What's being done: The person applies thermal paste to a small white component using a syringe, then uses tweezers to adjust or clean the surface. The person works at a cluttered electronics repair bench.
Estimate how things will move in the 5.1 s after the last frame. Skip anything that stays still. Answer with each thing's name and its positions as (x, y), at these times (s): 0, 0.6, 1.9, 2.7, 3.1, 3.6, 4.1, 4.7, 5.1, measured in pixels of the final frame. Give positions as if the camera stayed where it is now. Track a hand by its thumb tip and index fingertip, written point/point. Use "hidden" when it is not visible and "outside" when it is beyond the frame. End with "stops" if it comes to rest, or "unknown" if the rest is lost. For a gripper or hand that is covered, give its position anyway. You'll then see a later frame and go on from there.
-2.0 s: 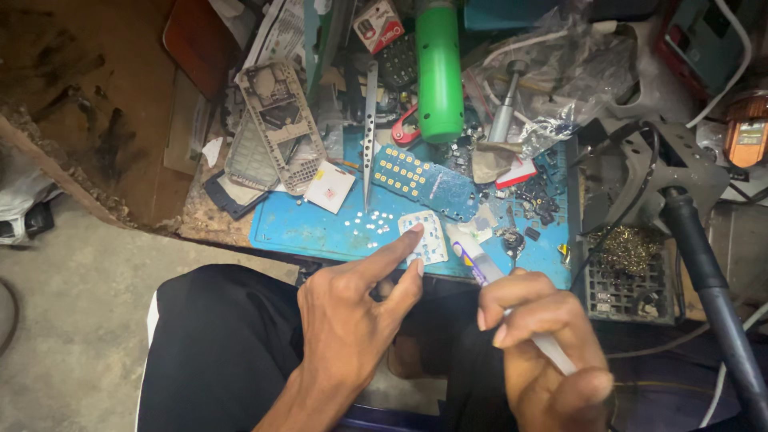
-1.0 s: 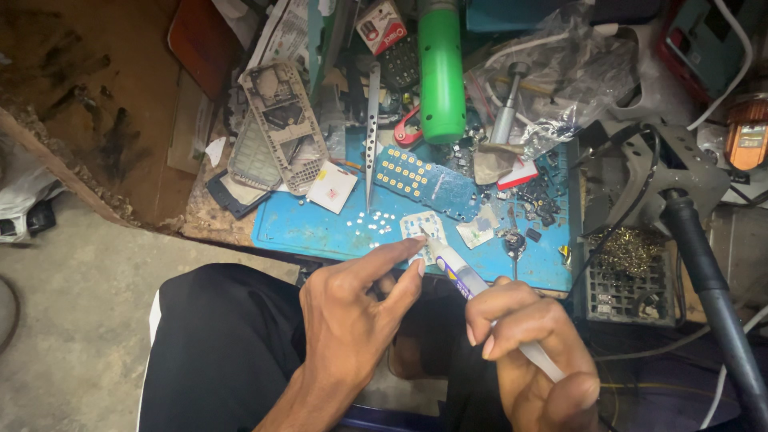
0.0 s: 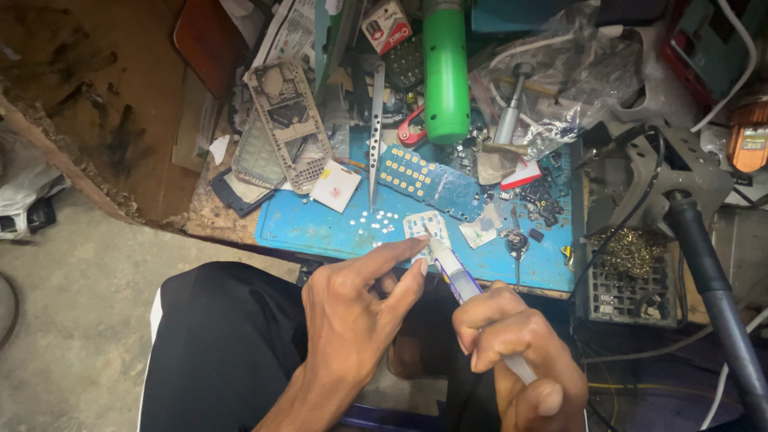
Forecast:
clear syringe with purple label: (481, 314) (488, 308) (486, 307) (497, 306) (494, 306) (487, 301) (494, 310) (494, 309) (502, 306)
right hand: (558, 395)/(479, 358) (588, 382)/(497, 346) (569, 369)/(493, 345) (588, 399)/(502, 340) (580, 386)/(495, 339) (569, 385)/(487, 331) (577, 400)/(492, 332) (578, 404)/(494, 332) (586, 411)/(507, 335)

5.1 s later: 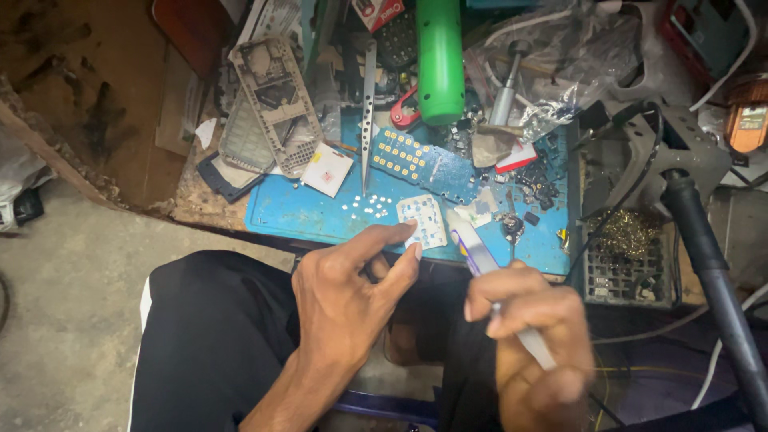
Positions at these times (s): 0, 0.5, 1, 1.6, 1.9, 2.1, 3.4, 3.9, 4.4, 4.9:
clear syringe with purple label: (498, 288) (494, 294) (494, 292) (501, 295) (487, 300) (483, 301) (490, 302) (488, 301) (520, 304) (488, 305)
right hand: (583, 391)/(503, 317) (578, 386)/(499, 324) (585, 380)/(498, 319) (603, 390)/(510, 325) (578, 387)/(492, 332) (575, 386)/(488, 336) (594, 394)/(508, 327) (593, 389)/(505, 323) (635, 394)/(541, 324) (567, 394)/(499, 328)

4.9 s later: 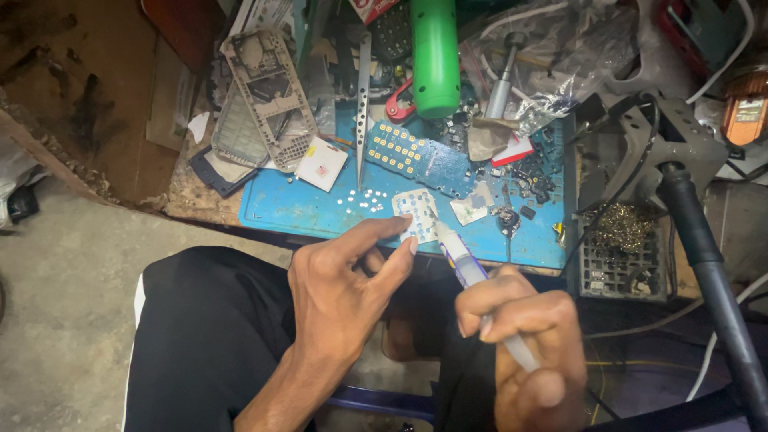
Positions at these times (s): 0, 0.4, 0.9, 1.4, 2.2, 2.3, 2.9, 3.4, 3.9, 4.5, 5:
clear syringe with purple label: (484, 298) (480, 300) (486, 301) (467, 299) (465, 297) (465, 297) (464, 292) (476, 289) (472, 290) (496, 295) (483, 297)
left hand: (409, 245)/(401, 219) (410, 246)/(402, 220) (411, 245)/(402, 218) (410, 244)/(401, 232) (409, 248)/(401, 231) (409, 247)/(401, 233) (408, 247)/(400, 233) (409, 245)/(400, 233) (408, 243)/(400, 232) (407, 244)/(399, 235) (406, 240)/(398, 224)
right hand: (563, 386)/(495, 320) (536, 397)/(490, 329) (553, 398)/(496, 324) (557, 385)/(491, 327) (560, 377)/(488, 323) (558, 374)/(490, 324) (555, 363)/(491, 316) (581, 366)/(510, 304) (572, 370)/(504, 305) (614, 373)/(530, 310) (597, 374)/(515, 315)

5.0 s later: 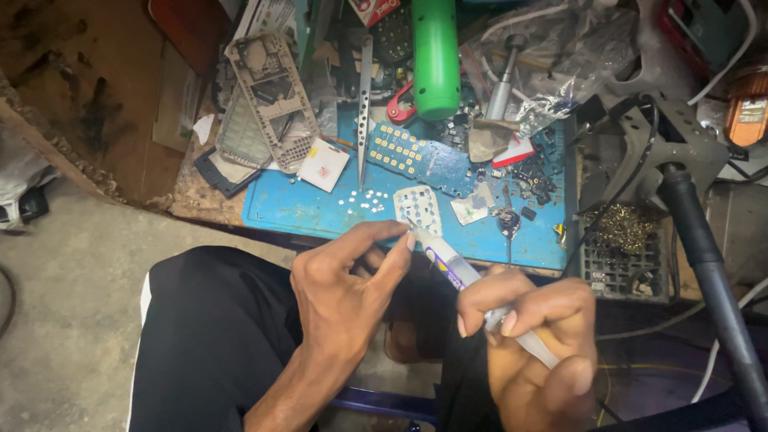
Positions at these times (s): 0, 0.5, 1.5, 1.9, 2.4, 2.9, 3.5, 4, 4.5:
clear syringe with purple label: (482, 298) (475, 293) (469, 292) (489, 298) (479, 302) (501, 294) (490, 295) (480, 293) (520, 293)
right hand: (595, 374)/(514, 316) (581, 360)/(510, 313) (569, 354)/(503, 312) (608, 374)/(527, 312) (593, 385)/(517, 315) (620, 380)/(531, 314) (604, 366)/(523, 319) (575, 355)/(510, 311) (651, 373)/(563, 307)

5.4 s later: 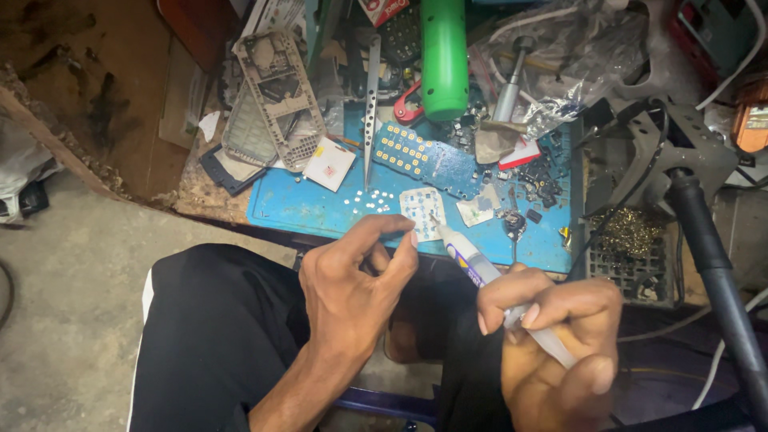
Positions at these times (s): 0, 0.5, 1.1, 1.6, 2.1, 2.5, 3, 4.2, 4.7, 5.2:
clear syringe with purple label: (503, 296) (533, 294) (531, 310) (544, 303) (553, 289) (522, 291) (517, 293) (517, 233) (547, 244) (561, 269)
left hand: (410, 240)/(405, 223) (409, 236)/(404, 220) (418, 242)/(425, 237) (394, 235)/(405, 240) (475, 333)/(463, 320) (417, 231)/(414, 213) (424, 241)/(423, 222) (417, 241)/(427, 227) (416, 244)/(427, 228) (423, 240)/(423, 216)
right hand: (618, 375)/(539, 308) (697, 357)/(588, 326) (699, 374)/(590, 346) (710, 376)/(606, 340) (702, 389)/(607, 312) (646, 371)/(536, 309) (640, 364)/(535, 307) (628, 175)/(529, 215) (675, 236)/(563, 246) (724, 319)/(591, 290)

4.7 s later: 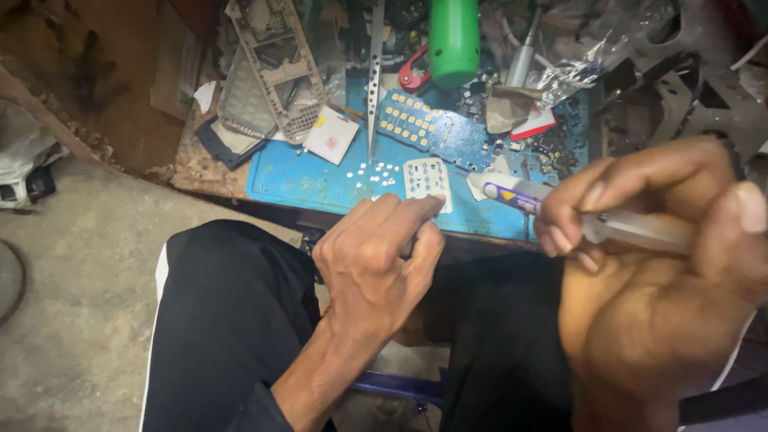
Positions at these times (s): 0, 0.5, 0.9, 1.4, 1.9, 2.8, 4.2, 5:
clear syringe with purple label: (569, 211) (583, 240) (575, 257) (586, 264) (562, 229) (584, 228) (548, 239) (598, 236)
small white keypad membrane sheet: (427, 185) (421, 179) (425, 179) (432, 186) (429, 169) (563, 227) (500, 243) (435, 192)
left hand: (424, 219)/(436, 202) (432, 215)/(432, 188) (426, 212)/(432, 187) (441, 214)/(437, 193) (415, 200)/(387, 173) (425, 229)/(442, 207) (450, 263)/(451, 234) (418, 202)/(405, 241)
right hand: (722, 193)/(586, 215) outside/(615, 262) (759, 305)/(609, 275) outside/(622, 285) (661, 333)/(544, 243) (564, 267)/(563, 257) (513, 272)/(517, 261) (598, 287)/(563, 253)

